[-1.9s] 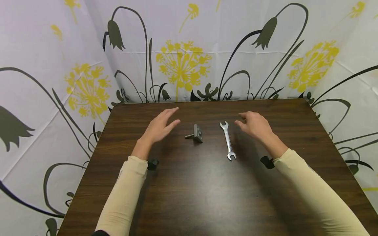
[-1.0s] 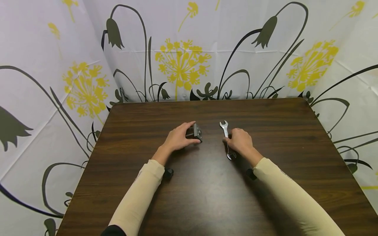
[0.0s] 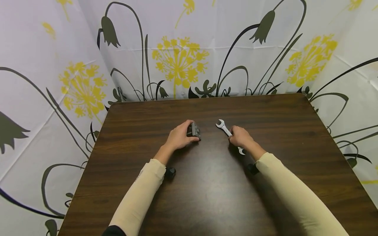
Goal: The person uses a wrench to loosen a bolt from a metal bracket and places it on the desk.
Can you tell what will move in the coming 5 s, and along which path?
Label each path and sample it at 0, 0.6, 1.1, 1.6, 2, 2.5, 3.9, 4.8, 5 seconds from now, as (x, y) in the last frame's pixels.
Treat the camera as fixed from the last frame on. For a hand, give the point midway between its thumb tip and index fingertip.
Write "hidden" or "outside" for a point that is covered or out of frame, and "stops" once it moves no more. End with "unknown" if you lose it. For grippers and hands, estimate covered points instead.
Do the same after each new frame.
silver open-ended wrench: (231, 136) (233, 136) (227, 135) (207, 141) (199, 142) (192, 142) (215, 134) (211, 106) (208, 103)
square metal bracket with bolt: (195, 130) (195, 128) (194, 125) (196, 121) (197, 119) (199, 118) (197, 117) (198, 120) (199, 121)
left hand: (190, 130) (189, 128) (188, 125) (190, 122) (189, 120) (191, 119) (189, 119) (189, 122) (191, 122)
right hand: (222, 136) (223, 133) (217, 130) (199, 137) (191, 138) (184, 141) (206, 137) (204, 107) (202, 103)

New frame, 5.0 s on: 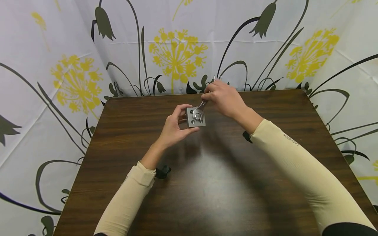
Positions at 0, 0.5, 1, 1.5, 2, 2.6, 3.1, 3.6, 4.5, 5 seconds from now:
silver open-ended wrench: (206, 98) (214, 101) (209, 126) (188, 136) (179, 132) (177, 130) (182, 128) (194, 129) (221, 116) (212, 103)
square metal bracket with bolt: (196, 117) (194, 115) (193, 114) (194, 112) (195, 112) (194, 110) (190, 104) (190, 104) (198, 117) (199, 117)
left hand: (188, 118) (186, 117) (185, 116) (184, 114) (187, 114) (186, 111) (182, 105) (181, 105) (189, 118) (191, 119)
right hand: (200, 98) (207, 101) (197, 125) (179, 134) (170, 132) (167, 129) (170, 129) (183, 130) (213, 117) (206, 102)

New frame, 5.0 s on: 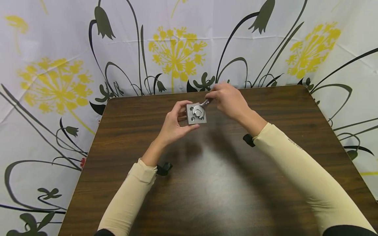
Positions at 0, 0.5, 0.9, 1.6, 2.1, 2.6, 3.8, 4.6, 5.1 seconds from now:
silver open-ended wrench: (210, 100) (216, 94) (221, 112) (189, 131) (180, 132) (182, 132) (213, 118) (210, 96) (204, 88)
square metal bracket with bolt: (196, 113) (196, 113) (195, 111) (195, 110) (195, 109) (194, 108) (190, 107) (195, 108) (198, 110)
left hand: (188, 116) (188, 115) (187, 113) (185, 111) (187, 111) (185, 110) (182, 109) (187, 110) (189, 112)
right hand: (204, 99) (210, 94) (208, 115) (179, 129) (171, 130) (175, 129) (205, 122) (204, 94) (196, 87)

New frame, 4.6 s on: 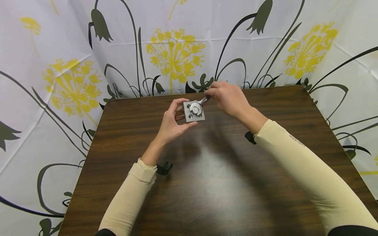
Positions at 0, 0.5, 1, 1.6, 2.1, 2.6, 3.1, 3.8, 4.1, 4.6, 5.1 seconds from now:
silver open-ended wrench: (208, 98) (202, 91) (216, 93) (199, 128) (176, 133) (169, 125) (168, 125) (176, 135) (186, 137) (201, 132) (213, 119)
right hand: (202, 96) (194, 89) (208, 96) (188, 126) (168, 130) (164, 122) (162, 122) (168, 131) (175, 136) (190, 131) (205, 122)

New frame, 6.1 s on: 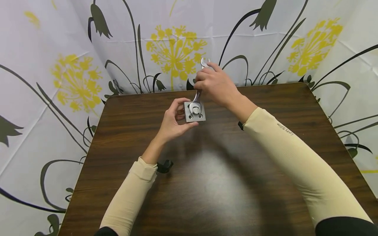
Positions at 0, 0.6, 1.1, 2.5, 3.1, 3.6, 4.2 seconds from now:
silver open-ended wrench: (200, 88) (219, 96) (193, 124) (169, 120) (172, 123) (190, 135) (211, 127)
right hand: (191, 90) (206, 99) (184, 119) (163, 119) (167, 121) (182, 131) (200, 128)

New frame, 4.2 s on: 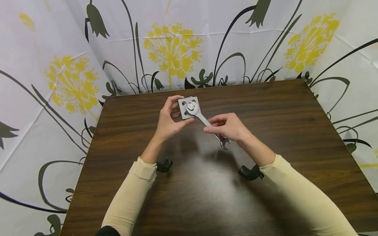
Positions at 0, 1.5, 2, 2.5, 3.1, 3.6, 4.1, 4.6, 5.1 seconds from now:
silver open-ended wrench: (209, 125) (218, 93) (196, 128) (172, 131) (171, 130) (184, 135) (201, 129) (211, 114) (208, 96)
right hand: (198, 126) (209, 96) (186, 124) (168, 128) (166, 127) (176, 130) (190, 126) (202, 116) (202, 97)

